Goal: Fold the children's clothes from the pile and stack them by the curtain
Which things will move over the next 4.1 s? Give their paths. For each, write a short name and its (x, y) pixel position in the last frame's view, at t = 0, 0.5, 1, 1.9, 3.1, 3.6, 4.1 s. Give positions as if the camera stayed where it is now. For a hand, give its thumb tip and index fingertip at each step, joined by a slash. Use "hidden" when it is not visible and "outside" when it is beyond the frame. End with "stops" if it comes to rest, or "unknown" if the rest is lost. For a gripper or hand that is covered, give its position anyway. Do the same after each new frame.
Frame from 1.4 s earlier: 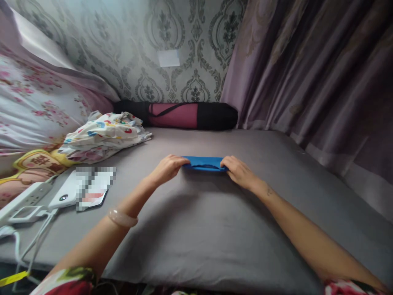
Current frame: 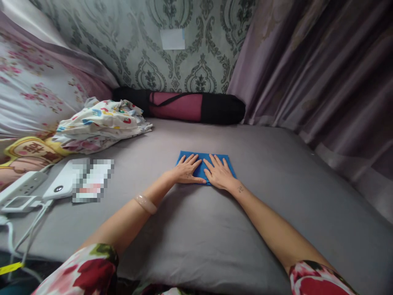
left hand: (205, 183)/(202, 160) (202, 162)/(200, 153) (199, 162)/(198, 153) (190, 166)/(185, 156) (176, 161)/(176, 164) (182, 162)/(177, 166) (184, 163)/(179, 165)
right hand: (205, 170)/(204, 160) (203, 165)/(202, 156) (206, 164)/(205, 155) (215, 163)/(219, 154) (187, 173)/(188, 162) (233, 164)/(233, 171) (223, 168)/(225, 166)

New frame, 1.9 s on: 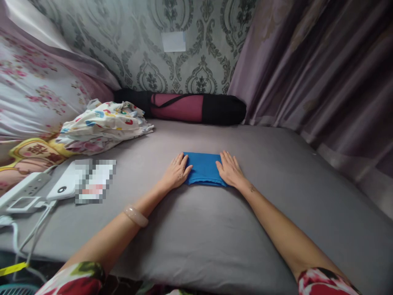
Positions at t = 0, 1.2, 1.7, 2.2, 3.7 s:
blue children's garment: (204, 168) (204, 168) (207, 169) (205, 170) (324, 194)
left hand: (191, 166)/(187, 156) (178, 162)/(178, 164) (184, 163)/(178, 166) (186, 163)/(180, 166) (295, 178)/(295, 167)
right hand: (217, 163)/(220, 155) (189, 173)/(190, 162) (235, 164)/(234, 172) (225, 169)/(227, 167) (350, 195)/(343, 190)

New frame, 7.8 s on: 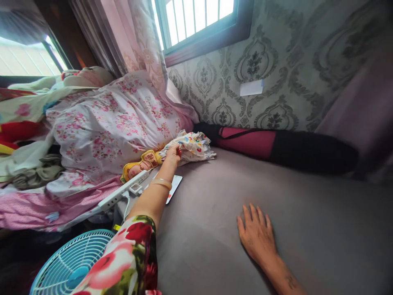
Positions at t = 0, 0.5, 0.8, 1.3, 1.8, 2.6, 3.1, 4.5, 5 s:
white shirt with colorful letters: (193, 146) (207, 146) (237, 159) (276, 173) (325, 236) (310, 254) (339, 257) (315, 245) (297, 221)
left hand: (181, 143)/(177, 145) (208, 127)/(203, 128) (240, 137)/(235, 124) (289, 170)/(279, 143) (301, 186)/(296, 174) (306, 198)/(309, 200) (292, 220)/(308, 201) (279, 193)/(274, 190) (255, 172)/(250, 173)
right hand: (241, 219)/(245, 207) (244, 218)/(245, 205) (256, 208)/(257, 190) (287, 199)/(293, 180) outside/(385, 230) (339, 219)/(325, 212) outside (388, 222)/(378, 217) (381, 206)/(363, 202)

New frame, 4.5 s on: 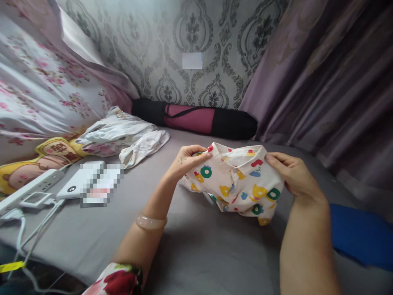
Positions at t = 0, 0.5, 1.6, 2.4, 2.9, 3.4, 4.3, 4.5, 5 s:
white shirt with colorful letters: (233, 185) (224, 176) (236, 132) (233, 142) (245, 127) (231, 238) (208, 207) (209, 200) (210, 192)
left hand: (212, 156)/(210, 155) (191, 141)/(189, 143) unknown
right hand: (264, 158)/(261, 157) (261, 149)/(255, 149) (295, 70)/(289, 70) (309, 66)/(301, 68) unknown

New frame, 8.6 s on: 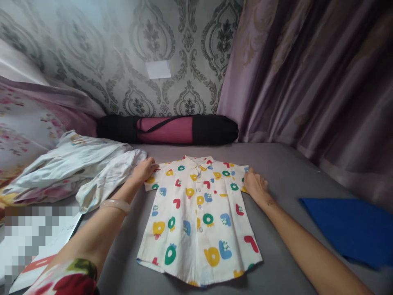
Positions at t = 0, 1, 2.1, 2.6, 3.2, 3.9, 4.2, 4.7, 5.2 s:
left hand: (158, 165)/(155, 165) (163, 172)/(164, 165) (155, 226)/(143, 238) (150, 230)/(142, 239) (145, 236)/(148, 230) (147, 239)/(153, 232) (147, 237)/(153, 231) (145, 240)/(153, 233) (144, 240)/(153, 234)
right hand: (247, 174)/(249, 174) (232, 172)/(232, 165) (247, 228)/(252, 236) (249, 235)/(252, 240) (255, 242)/(245, 227) (216, 204)/(215, 188) (218, 190)/(217, 178) (228, 281)/(209, 255) (177, 227)/(175, 207)

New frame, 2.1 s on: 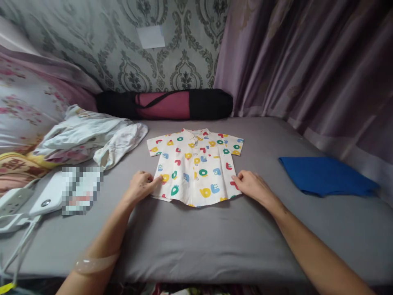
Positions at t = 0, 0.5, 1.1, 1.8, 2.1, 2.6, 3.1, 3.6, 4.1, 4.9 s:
left hand: (162, 177)/(153, 186) (159, 177)/(153, 184) (155, 181)/(157, 181) (157, 183)/(160, 182) (157, 182)/(160, 181) (156, 182)/(160, 182) (154, 182)/(161, 182) (155, 182)/(162, 182) (150, 184)/(155, 181) (149, 183)/(153, 181)
right hand: (233, 177)/(237, 183) (235, 181)/(237, 184) (238, 184)/(233, 177) (210, 162)/(210, 152) (212, 153)/(212, 145) (216, 203)/(203, 191) (179, 176)/(177, 165) (154, 156)/(153, 153) (159, 146)/(157, 145) (156, 171)/(159, 158)

